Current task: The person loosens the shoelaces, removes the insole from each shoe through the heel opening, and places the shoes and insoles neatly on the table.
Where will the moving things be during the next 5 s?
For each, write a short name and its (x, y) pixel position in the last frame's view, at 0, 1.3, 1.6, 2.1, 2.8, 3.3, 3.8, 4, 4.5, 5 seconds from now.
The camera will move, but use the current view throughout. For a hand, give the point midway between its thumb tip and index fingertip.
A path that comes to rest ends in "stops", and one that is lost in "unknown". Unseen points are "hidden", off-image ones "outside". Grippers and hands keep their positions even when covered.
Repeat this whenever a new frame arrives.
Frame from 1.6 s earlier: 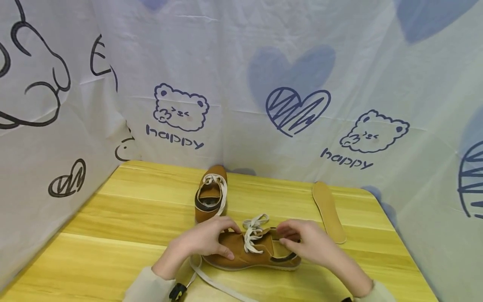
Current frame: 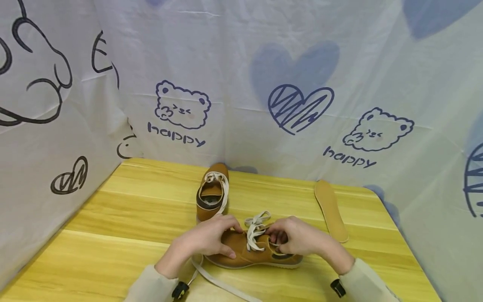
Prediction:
right hand: (269, 237) (267, 234) (266, 231) (266, 229) (270, 226) (278, 229) (288, 229) (285, 232) (281, 248) (285, 247)

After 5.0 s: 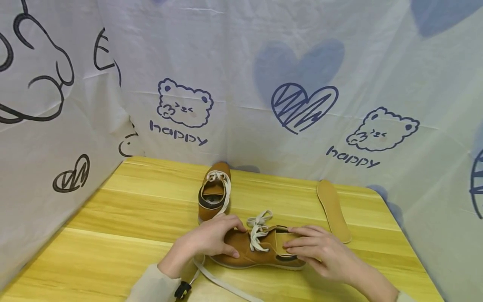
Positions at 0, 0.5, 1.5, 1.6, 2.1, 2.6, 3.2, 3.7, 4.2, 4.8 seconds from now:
tan insole: (281, 243) (282, 244) (283, 243) (283, 243) (287, 243) (294, 242) (302, 242) (311, 242) (318, 242) (327, 242)
right hand: (287, 248) (289, 248) (295, 245) (296, 245) (302, 245) (311, 243) (320, 242) (327, 242) (336, 243) (352, 245)

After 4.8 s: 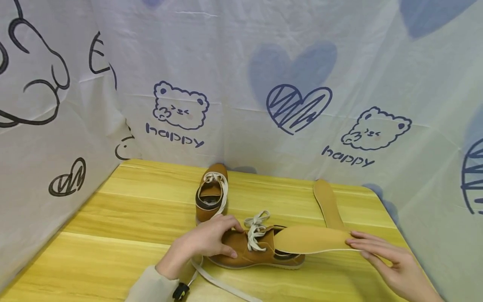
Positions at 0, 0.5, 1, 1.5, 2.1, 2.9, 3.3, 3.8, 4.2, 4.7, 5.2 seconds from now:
brown shoe with white laces: (256, 249) (256, 249) (256, 249) (256, 249) (256, 250) (256, 249) (256, 250) (257, 251) (257, 250) (261, 252) (269, 249)
tan insole: (322, 240) (332, 228) (349, 200) (362, 200) (362, 208) (359, 210) (366, 213) stops
right hand: (348, 243) (360, 237) (370, 217) (376, 212) (366, 219) (352, 220) (345, 212) (300, 227) (286, 236) (291, 240) (297, 250)

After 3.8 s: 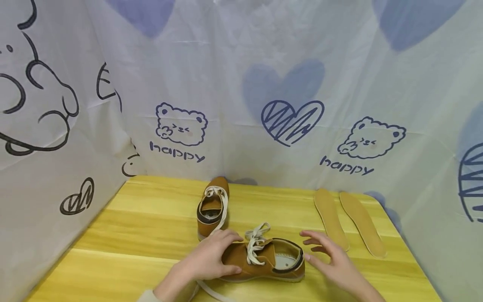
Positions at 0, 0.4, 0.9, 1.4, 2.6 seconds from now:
brown shoe with white laces: (257, 262) (256, 261) (261, 263) (269, 260) hidden
left hand: (241, 249) (242, 252) (245, 250) (249, 240) unknown
right hand: (298, 237) (285, 247) (289, 251) (295, 260) unknown

